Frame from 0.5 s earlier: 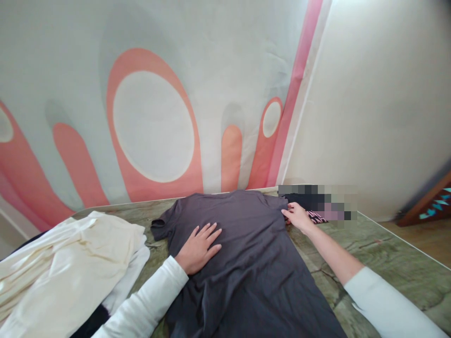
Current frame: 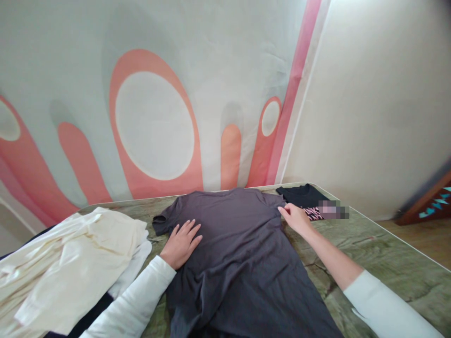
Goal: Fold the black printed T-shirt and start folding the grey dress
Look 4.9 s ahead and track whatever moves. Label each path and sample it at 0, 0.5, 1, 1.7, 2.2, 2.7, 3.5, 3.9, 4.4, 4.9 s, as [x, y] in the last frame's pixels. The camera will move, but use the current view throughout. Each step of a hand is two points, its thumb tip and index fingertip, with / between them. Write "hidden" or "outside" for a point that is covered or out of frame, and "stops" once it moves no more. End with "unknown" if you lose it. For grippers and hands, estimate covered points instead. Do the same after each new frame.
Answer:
dark grey short-sleeved dress: [236, 253] [235, 254] [235, 257] [240, 258] [236, 260] [236, 256] [235, 235] [236, 244] [239, 244] [240, 243]
left hand: [201, 239]/[202, 226] [199, 241]/[199, 226] [198, 265]/[203, 247] [192, 257]/[191, 247] outside/[199, 323] [188, 275]/[198, 269] [205, 227]/[205, 214] [182, 284]/[193, 265] [166, 318]/[182, 307] [158, 322]/[180, 300]
right hand: [280, 209]/[284, 213] [287, 224]/[291, 225] [279, 255]/[275, 252] [311, 316]/[312, 318] [291, 331]/[275, 335] [271, 261]/[264, 256] [258, 221]/[254, 210] [277, 251]/[268, 231] [297, 243]/[297, 234] [306, 244]/[306, 237]

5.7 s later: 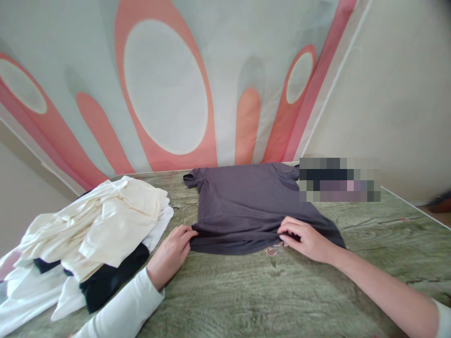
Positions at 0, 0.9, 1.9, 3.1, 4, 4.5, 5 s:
dark grey short-sleeved dress: [254, 206] [253, 207] [253, 211] [251, 209] [246, 209] [246, 214] [245, 217]
left hand: [188, 241]/[201, 235] [187, 249]/[196, 249] [188, 273]/[191, 266] [182, 262]/[189, 260] [176, 283]/[196, 265] [155, 290]/[176, 281] unknown
right hand: [284, 237]/[279, 237] [286, 233]/[290, 237] [309, 264]/[299, 256] [288, 231]/[288, 233] [243, 182]/[244, 183] [269, 205]/[266, 202] [283, 224]/[275, 207]

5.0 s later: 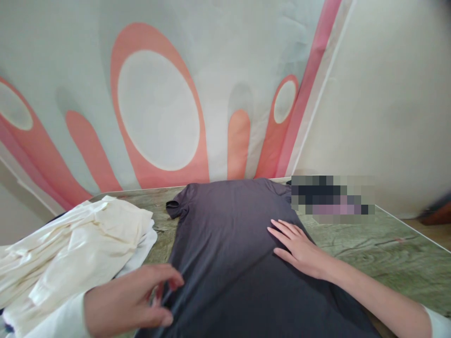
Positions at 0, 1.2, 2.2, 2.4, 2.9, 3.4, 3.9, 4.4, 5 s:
right hand: [277, 251]/[267, 230] [269, 221]/[264, 206] [289, 209]/[292, 200] [288, 213]/[290, 202] [287, 208]/[290, 202] [289, 214]/[292, 207] [285, 205]/[293, 212] [286, 205]/[293, 211] [289, 204]/[294, 210]

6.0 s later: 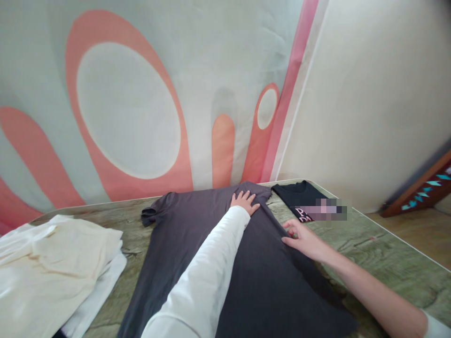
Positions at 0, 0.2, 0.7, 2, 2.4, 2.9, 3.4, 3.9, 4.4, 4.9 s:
dark grey short-sleeved dress: [224, 247] [223, 247] [223, 248] [222, 245] [221, 245] [223, 247] [224, 254] [223, 258] [226, 258] [228, 260]
left hand: [261, 205]/[257, 195] [256, 202]/[252, 192] [277, 221]/[272, 209] [275, 201]/[267, 195] [268, 193]/[265, 194] [265, 230]/[263, 212] [209, 281]/[207, 248] [207, 282]/[206, 248] [159, 237]/[160, 224] [162, 248]/[157, 246]
right hand: [284, 239]/[284, 230] [284, 241]/[284, 231] [292, 257]/[291, 254] [351, 332]/[362, 322] [358, 334]/[374, 328] [359, 331]/[375, 331] [308, 274]/[323, 279] [247, 256]/[241, 233] unknown

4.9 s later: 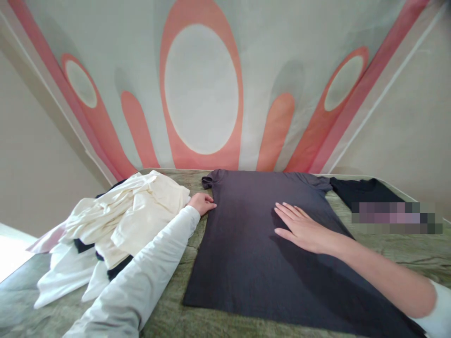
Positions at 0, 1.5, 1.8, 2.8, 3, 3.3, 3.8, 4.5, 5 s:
dark grey short-sleeved dress: [271, 230] [264, 227] [265, 225] [262, 232] [261, 228] [261, 227] [259, 226] [255, 227] [255, 226]
left hand: [217, 206]/[213, 204] [213, 221]/[211, 205] [210, 230]/[214, 225] [264, 196]/[263, 190] [265, 186]/[262, 179] [266, 187]/[262, 179] [236, 178]/[230, 175] [226, 169]/[220, 171] [232, 165]/[230, 166]
right hand: [278, 232]/[274, 211] [292, 209]/[294, 197] [305, 226]/[302, 209] [269, 194]/[266, 183] [268, 188]/[266, 181] [285, 180]/[285, 175] [269, 181]/[269, 176] [262, 181]/[263, 175] [263, 180]/[265, 175]

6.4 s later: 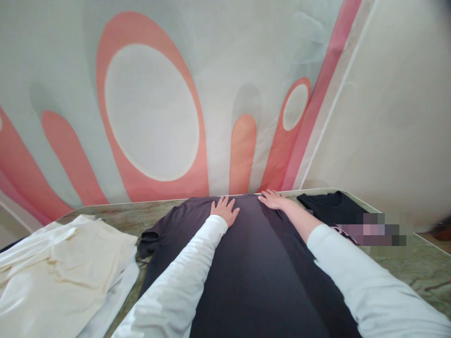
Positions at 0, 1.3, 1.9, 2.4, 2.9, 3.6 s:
right hand: [257, 195]/[262, 193] [263, 215]/[260, 206] [303, 210]/[311, 214] [305, 205]/[303, 197] [308, 211]/[309, 211] [304, 217]/[310, 218]

